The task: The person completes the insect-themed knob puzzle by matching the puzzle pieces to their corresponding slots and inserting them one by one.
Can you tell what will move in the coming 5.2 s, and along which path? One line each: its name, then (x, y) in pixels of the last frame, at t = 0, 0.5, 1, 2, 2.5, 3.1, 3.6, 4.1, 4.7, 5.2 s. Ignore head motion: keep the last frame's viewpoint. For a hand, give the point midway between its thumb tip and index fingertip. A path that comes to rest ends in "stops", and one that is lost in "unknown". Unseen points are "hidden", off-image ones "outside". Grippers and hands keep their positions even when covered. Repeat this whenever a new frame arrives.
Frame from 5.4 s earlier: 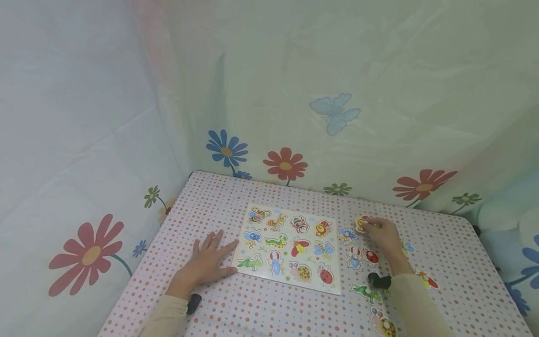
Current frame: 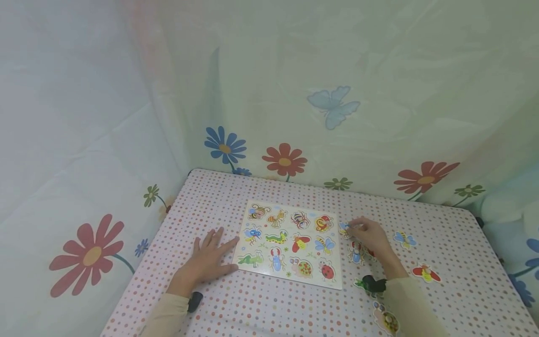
blue dragonfly puzzle piece: (346, 230) (345, 229) (345, 229) (332, 229) (318, 229) (290, 228) (267, 231) (253, 232) stops
right hand: (361, 228) (360, 230) (360, 229) (347, 228) (330, 229) (301, 227) (278, 231) (264, 233) stops

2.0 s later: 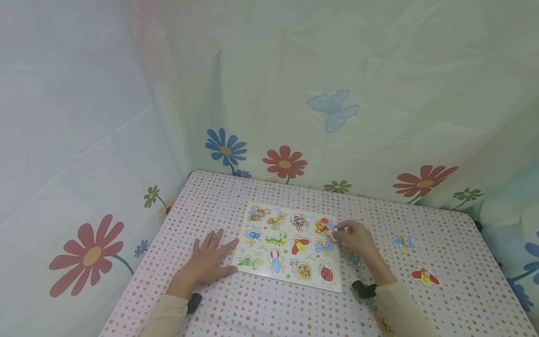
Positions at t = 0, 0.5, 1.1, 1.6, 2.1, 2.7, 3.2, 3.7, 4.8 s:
blue dragonfly puzzle piece: (332, 231) (318, 231) (289, 230) (266, 233) (253, 234) stops
right hand: (347, 231) (329, 231) (301, 229) (277, 232) (264, 235) (260, 237) (261, 237) (261, 237) (304, 229)

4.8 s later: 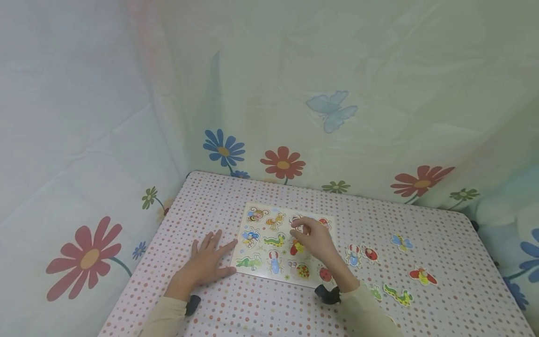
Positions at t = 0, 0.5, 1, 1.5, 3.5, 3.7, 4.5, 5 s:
green caterpillar puzzle piece: (398, 296) (398, 296) (398, 296) (398, 296) (395, 289) (386, 283) (346, 254) (314, 241)
right hand: (303, 230) (338, 239) (379, 256) (408, 274) (402, 286) (394, 280) (355, 254) (325, 243)

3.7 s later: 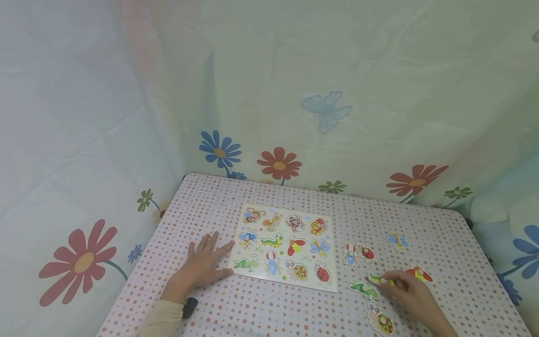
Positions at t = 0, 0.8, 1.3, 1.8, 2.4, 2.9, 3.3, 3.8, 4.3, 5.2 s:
green caterpillar puzzle piece: (382, 282) (343, 253) (311, 241) (285, 235) (272, 239) stops
right hand: (391, 279) (352, 254) (322, 243) (294, 236) (282, 240) (281, 242) (283, 240) (298, 236) (322, 236) (399, 245)

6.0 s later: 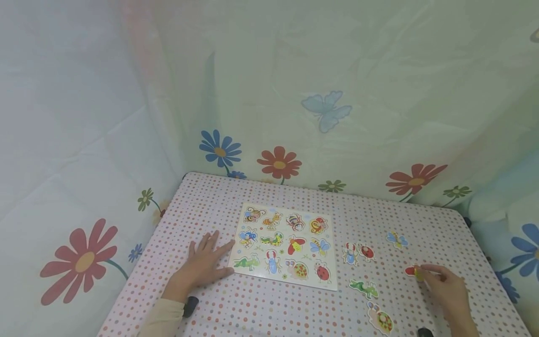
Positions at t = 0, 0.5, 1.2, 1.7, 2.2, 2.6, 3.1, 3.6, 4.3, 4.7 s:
red-winged firefly puzzle piece: (416, 272) (417, 272) (417, 271) (401, 263) (380, 255) (363, 251) (340, 242) (319, 242) (298, 241) (296, 244)
right hand: (434, 267) (433, 272) (431, 271) (415, 260) (392, 254) (373, 249) (352, 241) (330, 240) (309, 239) (306, 241)

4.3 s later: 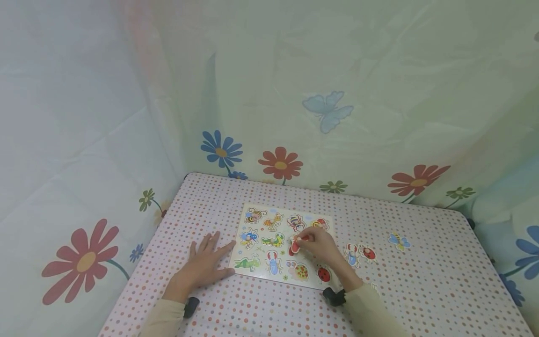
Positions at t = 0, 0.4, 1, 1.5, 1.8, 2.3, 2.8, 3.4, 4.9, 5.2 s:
right hand: (310, 240) (307, 242) (307, 244) (307, 243) (313, 238) (332, 237) (366, 236) (410, 234) (415, 244) (416, 244)

